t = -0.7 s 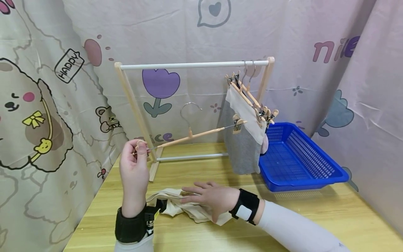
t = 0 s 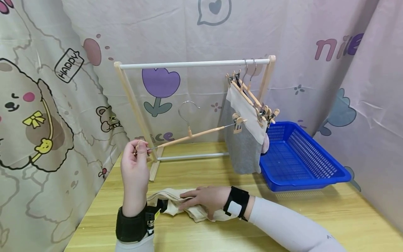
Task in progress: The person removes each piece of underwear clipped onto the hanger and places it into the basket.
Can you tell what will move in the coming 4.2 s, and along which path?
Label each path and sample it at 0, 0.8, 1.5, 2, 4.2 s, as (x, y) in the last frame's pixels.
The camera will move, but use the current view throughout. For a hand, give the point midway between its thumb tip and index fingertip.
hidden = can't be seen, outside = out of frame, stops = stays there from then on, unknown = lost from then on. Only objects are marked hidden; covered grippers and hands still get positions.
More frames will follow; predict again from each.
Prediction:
cream underwear: (190, 206) (197, 211) (202, 208) (199, 190) hidden
wooden clip hanger: (191, 137) (190, 136) (188, 134) (183, 131) (170, 126)
left hand: (145, 143) (145, 142) (143, 142) (138, 142) (129, 142)
right hand: (197, 218) (195, 217) (199, 203) (211, 186) unknown

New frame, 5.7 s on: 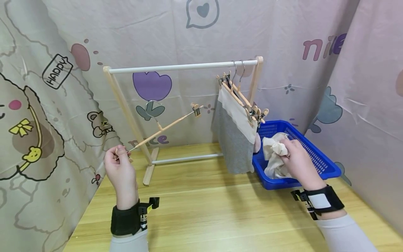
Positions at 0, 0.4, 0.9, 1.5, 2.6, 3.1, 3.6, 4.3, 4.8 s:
cream underwear: (276, 154) (271, 160) (268, 162) (267, 162) stops
wooden clip hanger: (161, 130) (161, 130) (162, 130) (163, 130) (166, 125) (162, 115) (155, 103) (141, 94) (131, 92)
left hand: (121, 147) (120, 147) (120, 147) (123, 146) (126, 142) (123, 132) (114, 120) (97, 113) (90, 110)
right hand: (285, 151) (278, 160) (276, 167) (273, 166) (270, 160) (266, 158) (265, 157) (267, 153) (267, 153)

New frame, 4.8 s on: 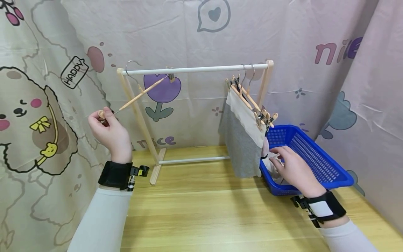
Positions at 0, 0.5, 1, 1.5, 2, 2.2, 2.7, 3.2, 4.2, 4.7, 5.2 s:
grey underwear with cream waistband: (243, 138) (243, 138) (243, 138) (243, 138) (243, 138) (243, 138) (243, 138) (243, 138) (243, 138) (243, 138) (249, 153)
left hand: (103, 109) (100, 112) (100, 114) (101, 111) (106, 113) (107, 114) (106, 114) (136, 113) (221, 114) (254, 117) (267, 120)

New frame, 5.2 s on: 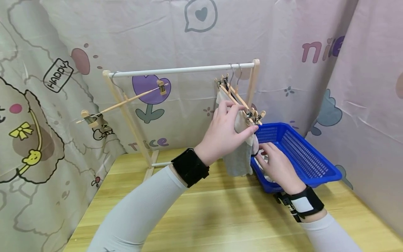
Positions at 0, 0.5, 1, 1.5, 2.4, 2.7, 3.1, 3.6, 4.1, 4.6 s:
wooden clip hanger: (232, 99) (230, 99) (228, 99) (228, 99) (224, 99) (223, 98) (220, 96) (213, 92) (206, 93) (203, 98)
grey underwear with cream waistband: (238, 152) (233, 154) (228, 155) (224, 155) (215, 156) (212, 154) (214, 138) (209, 131) (205, 135) (202, 139)
left hand: (256, 119) (251, 117) (243, 115) (235, 110) (219, 107) (216, 105) (211, 104) (200, 105) (191, 112) (183, 122)

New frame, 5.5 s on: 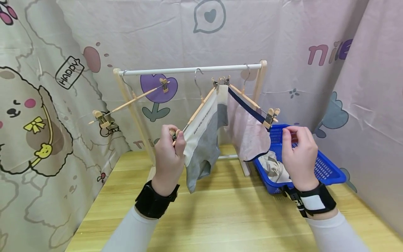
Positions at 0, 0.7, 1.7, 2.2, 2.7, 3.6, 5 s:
wooden clip hanger: (201, 105) (201, 105) (200, 114) (205, 121) (205, 124) (214, 129) (215, 140)
grey underwear with cream waistband: (204, 143) (203, 144) (196, 153) (197, 160) (198, 163) (209, 166) (212, 172)
left hand: (181, 133) (178, 134) (167, 140) (166, 143) (163, 144) (169, 138) (166, 143)
right hand: (292, 130) (260, 121) (243, 108) (239, 105) (239, 106) (251, 113) (256, 130)

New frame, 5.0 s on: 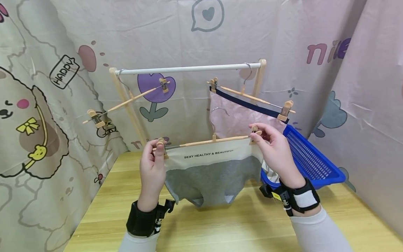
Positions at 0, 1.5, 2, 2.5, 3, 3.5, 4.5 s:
wooden clip hanger: (214, 141) (209, 149) (205, 155) (203, 163) (202, 167) stops
grey underwear with cream waistband: (212, 173) (216, 179) (219, 182) (220, 186) stops
left hand: (164, 144) (184, 149) (203, 156) (208, 163) (210, 169) (211, 171) (210, 168)
right hand: (255, 130) (249, 138) (244, 144) (237, 151) stops

